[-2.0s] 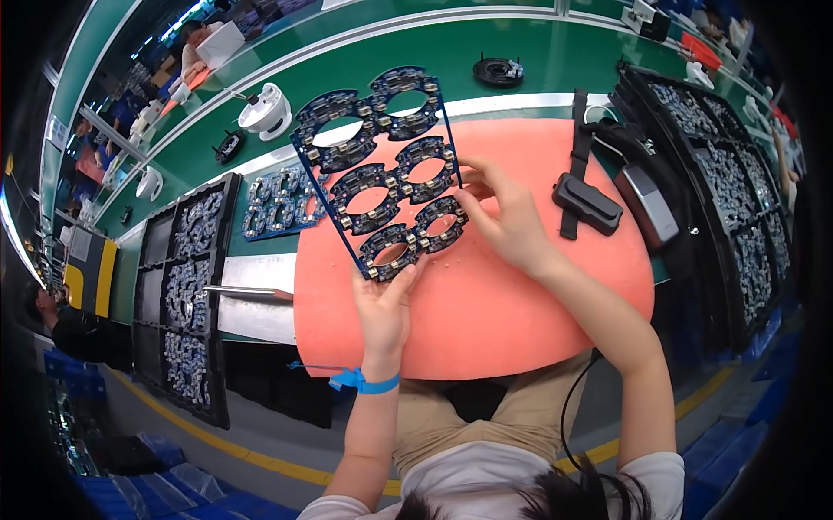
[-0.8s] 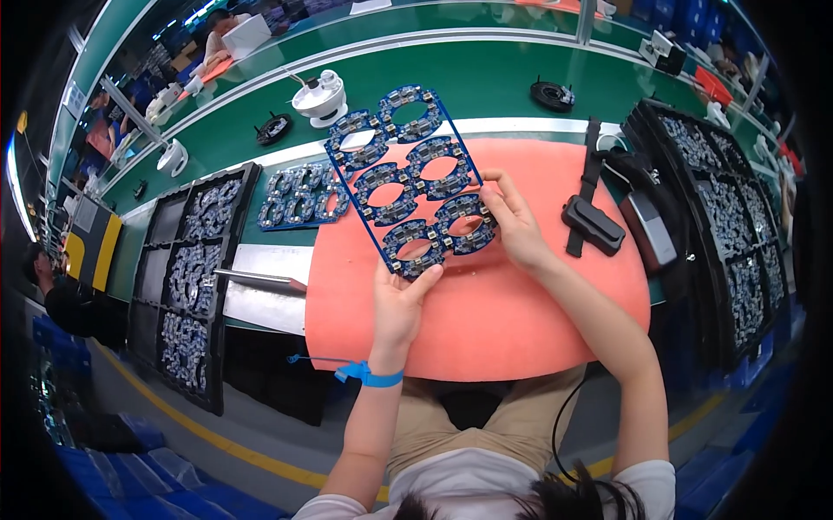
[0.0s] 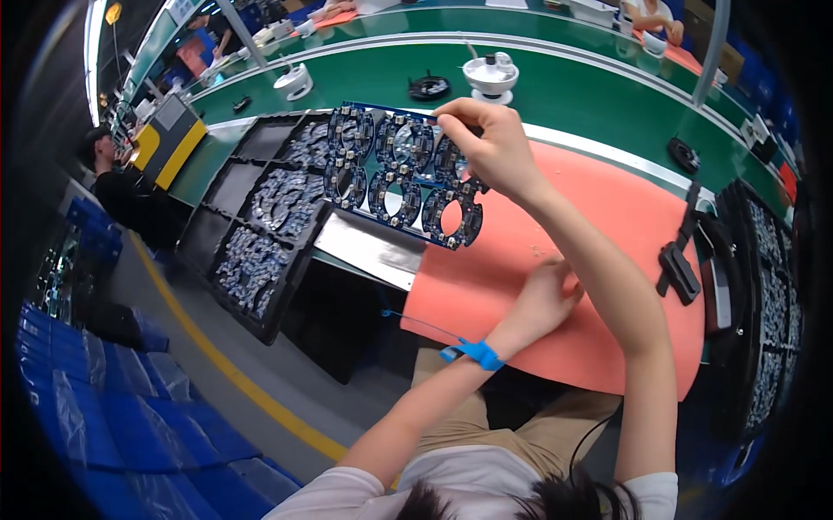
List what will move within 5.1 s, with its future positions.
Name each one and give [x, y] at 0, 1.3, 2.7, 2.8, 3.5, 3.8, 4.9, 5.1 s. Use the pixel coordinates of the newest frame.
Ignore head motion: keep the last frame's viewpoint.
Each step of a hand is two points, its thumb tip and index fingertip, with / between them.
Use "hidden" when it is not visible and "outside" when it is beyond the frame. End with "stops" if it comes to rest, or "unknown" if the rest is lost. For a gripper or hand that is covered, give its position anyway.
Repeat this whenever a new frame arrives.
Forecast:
blue circuit board panel: [404, 172] [384, 172] [487, 198] [481, 193] [516, 195] [460, 204] [443, 214] [448, 213]
thin circuit board edge strip: hidden hidden [376, 247] [376, 247] [347, 263] [552, 153] [554, 210] [547, 201]
left hand: [576, 284]/[583, 265] [587, 287]/[584, 276] [520, 235]/[511, 205] [527, 238]/[516, 206] [540, 240]/[525, 211] [503, 239]/[480, 212] [494, 247]/[449, 220] [495, 248]/[444, 222]
right hand: [450, 119]/[443, 121] [410, 121]/[409, 121] [526, 138]/[524, 129] [495, 162]/[493, 144] [412, 279]/[409, 270] [600, 180]/[593, 164] [599, 211]/[590, 206] [591, 202]/[580, 198]

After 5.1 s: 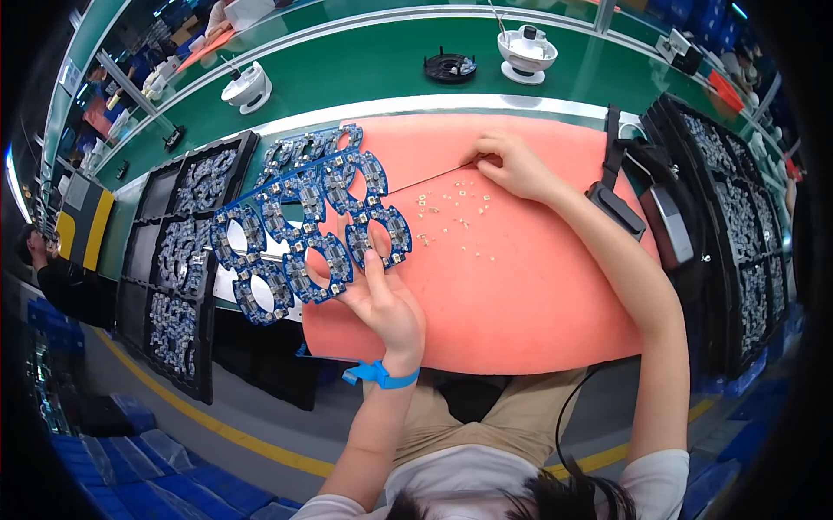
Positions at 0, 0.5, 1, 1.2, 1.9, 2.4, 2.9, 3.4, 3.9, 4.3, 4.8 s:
blue circuit board panel: [308, 231] [301, 234] [299, 237] [301, 236] [302, 234] [301, 237] [300, 238] [301, 239] [302, 221] [295, 193] [288, 182]
thin circuit board edge strip: [429, 178] [461, 203] [483, 188] [482, 191] [475, 215] [469, 231] [458, 223] [449, 238] [455, 239] [453, 220] [448, 206]
left hand: [371, 254]/[309, 242] [366, 260]/[315, 235] [364, 258]/[301, 242] [365, 260]/[308, 239] [368, 260]/[301, 243] [370, 260]/[300, 245] [367, 260]/[298, 246] [367, 260]/[298, 246] [369, 245]/[310, 222] [366, 220]/[307, 194] [357, 211]/[295, 185]
right hand: [484, 164]/[470, 162] [514, 177]/[499, 176] [537, 209]/[530, 200] [535, 215]/[527, 208] [531, 239]/[524, 229] [528, 256]/[518, 246] [521, 243]/[512, 234] [515, 248]/[503, 241] [515, 249]/[503, 242] [511, 232]/[499, 223] [504, 215]/[493, 207]

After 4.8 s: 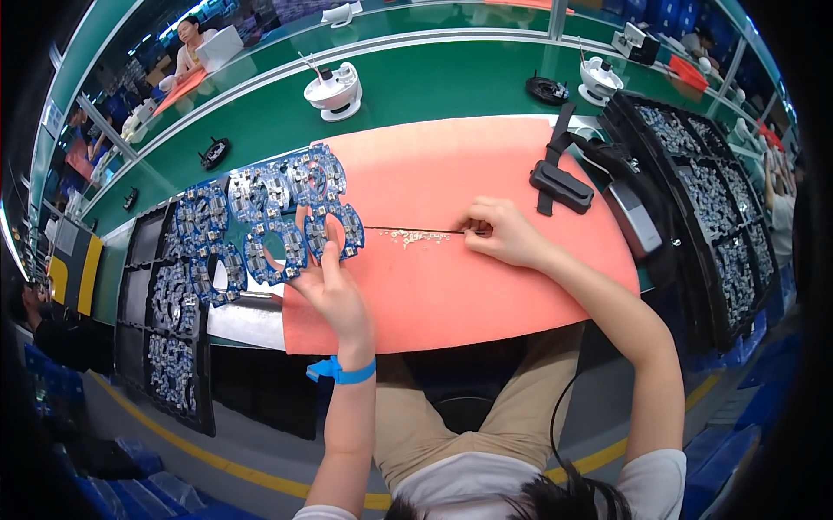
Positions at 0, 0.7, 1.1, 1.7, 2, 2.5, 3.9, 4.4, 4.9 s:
blue circuit board panel: [267, 222] [270, 260] stops
thin circuit board edge strip: [415, 230] [419, 242] [420, 263] [417, 253] [416, 261] [419, 265] hidden [421, 288] [420, 286]
left hand: [330, 244]/[274, 224] [326, 276]/[271, 265] stops
right hand: [470, 232]/[459, 226] [476, 239]/[464, 235] [482, 254]/[470, 249] [480, 249]/[467, 245] [480, 256]/[468, 253] [483, 262]/[470, 258] unknown

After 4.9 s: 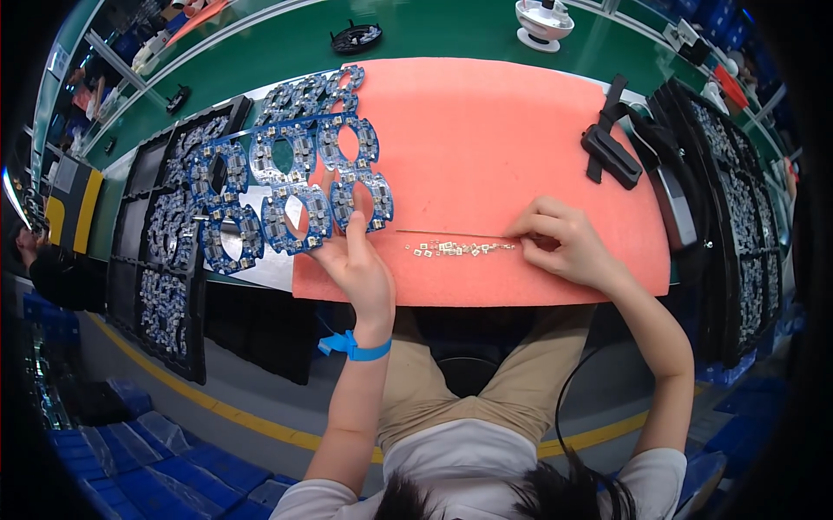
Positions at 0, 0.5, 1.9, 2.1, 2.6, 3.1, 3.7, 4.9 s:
thin circuit board edge strip: [453, 234] [457, 254] [453, 281] [459, 260] [460, 260] [459, 270] [457, 280] [456, 308]
right hand: [533, 240]/[517, 234] [535, 255]/[521, 248] [537, 279]/[522, 272] [539, 271]/[523, 262] [541, 269]/[526, 260] [539, 276]/[523, 270] [539, 282]/[524, 277] [541, 300]/[528, 293]

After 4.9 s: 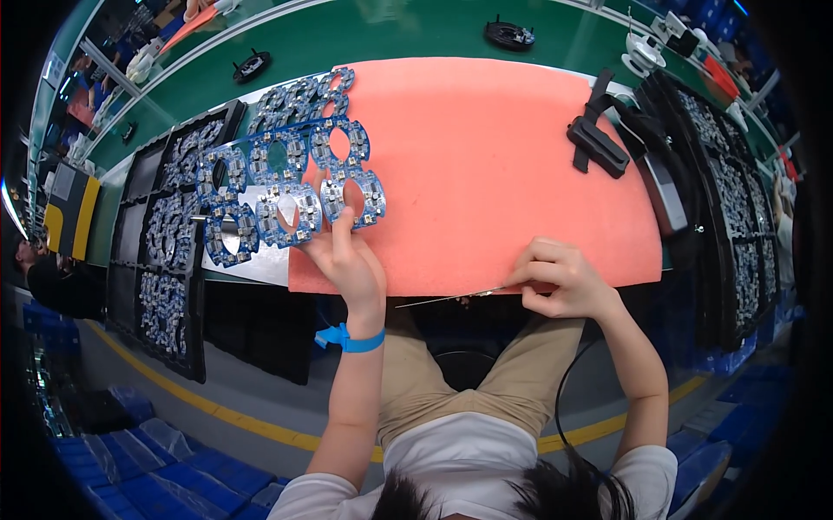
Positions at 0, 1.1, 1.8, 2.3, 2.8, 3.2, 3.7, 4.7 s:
blue circuit board panel: [284, 183] [287, 181] [287, 187] [295, 194] [308, 182] [315, 183] [312, 185] [407, 153]
left hand: [345, 210]/[283, 189] [346, 209]/[289, 186] [348, 216]/[288, 193] [359, 232]/[296, 203] [366, 219]/[324, 186] [374, 223]/[332, 190] [370, 222]/[332, 188] [405, 209]/[393, 154]
right hand: [531, 288]/[518, 281] [532, 292]/[519, 289] [509, 298]/[499, 254] [526, 318]/[509, 285] [488, 66]/[485, 65] [495, 61]/[489, 61] [496, 355]/[491, 348] [490, 146]/[500, 113]

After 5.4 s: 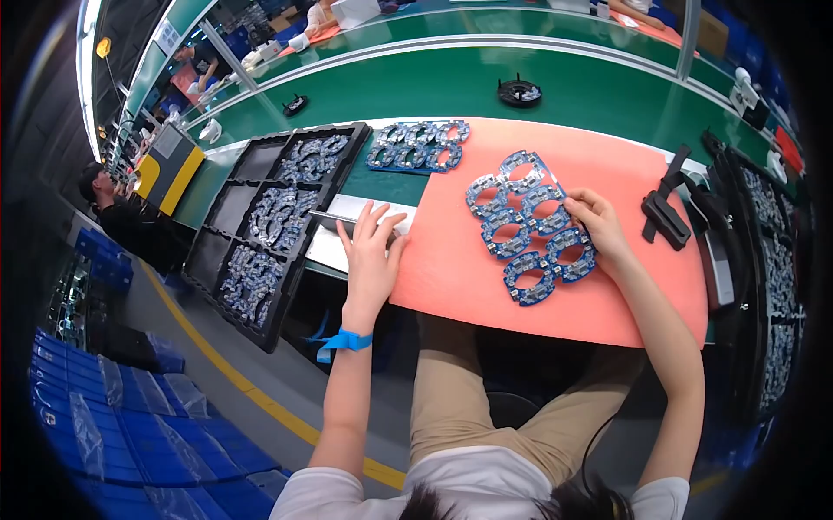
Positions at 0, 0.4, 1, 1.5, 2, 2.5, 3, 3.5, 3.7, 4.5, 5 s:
blue circuit board panel: [531, 226] [529, 210] [528, 187] [506, 193] [335, 164] [340, 176] [344, 173] [344, 177] [312, 167] [345, 154] [474, 182]
figure-eight circuit board pair: hidden hidden hidden hidden hidden hidden hidden hidden [390, 191] [525, 161] [548, 184]
left hand: [404, 238]/[404, 219] [479, 237]/[441, 181] [469, 220]/[497, 202] [451, 241]/[433, 209] [301, 161]/[284, 164] [311, 165]/[293, 161] [317, 169]/[296, 165] [322, 172]/[296, 167] [326, 169]/[295, 166] [370, 168]/[340, 160] [459, 176]/[421, 166]
right hand: [566, 200]/[559, 198] [571, 194]/[564, 189] [571, 192]/[566, 182] [569, 204]/[571, 175] [403, 196]/[409, 192] [393, 218]/[403, 207] [394, 217]/[404, 204] [396, 209]/[402, 214] [398, 199]/[405, 221] [536, 157]/[547, 179] [567, 196]/[577, 215]

